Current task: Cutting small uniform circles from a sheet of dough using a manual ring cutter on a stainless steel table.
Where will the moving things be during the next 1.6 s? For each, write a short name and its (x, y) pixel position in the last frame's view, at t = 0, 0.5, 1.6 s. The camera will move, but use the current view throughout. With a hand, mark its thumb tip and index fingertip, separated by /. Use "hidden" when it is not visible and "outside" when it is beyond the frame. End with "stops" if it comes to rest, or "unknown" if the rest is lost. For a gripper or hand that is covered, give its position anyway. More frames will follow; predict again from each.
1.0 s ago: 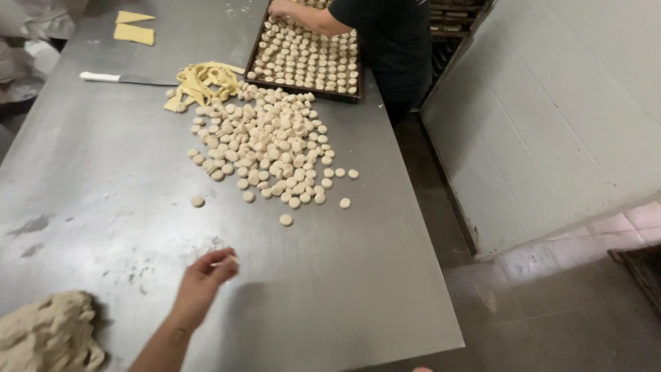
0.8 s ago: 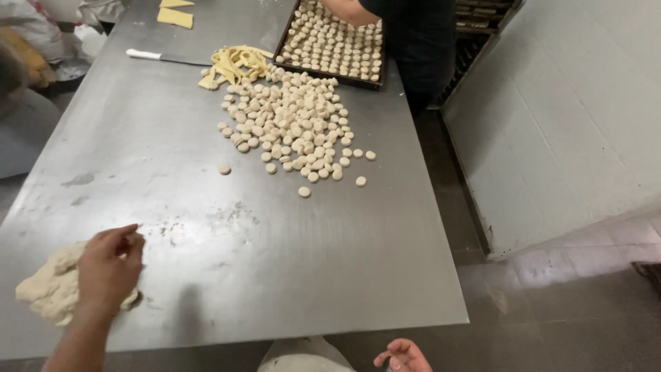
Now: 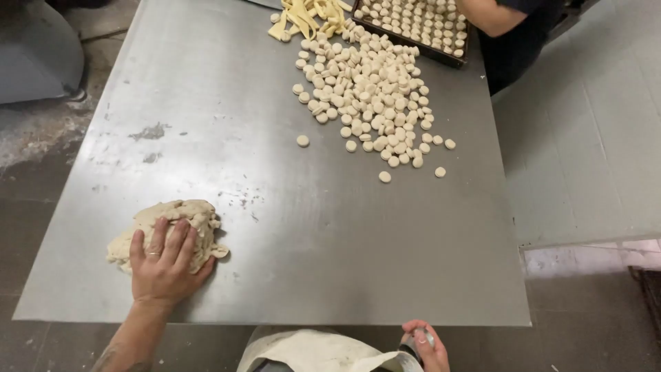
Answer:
large lump of dough: (170, 236) (174, 209) (252, 204)
metal ring cutter: (417, 346) (406, 348) (464, 343)
left hand: (214, 259)/(192, 226) (171, 206)/(145, 172) (371, 262)/(366, 236)
right hand: (415, 333)/(406, 329) (411, 332)/(406, 327) (462, 346)/(452, 331)

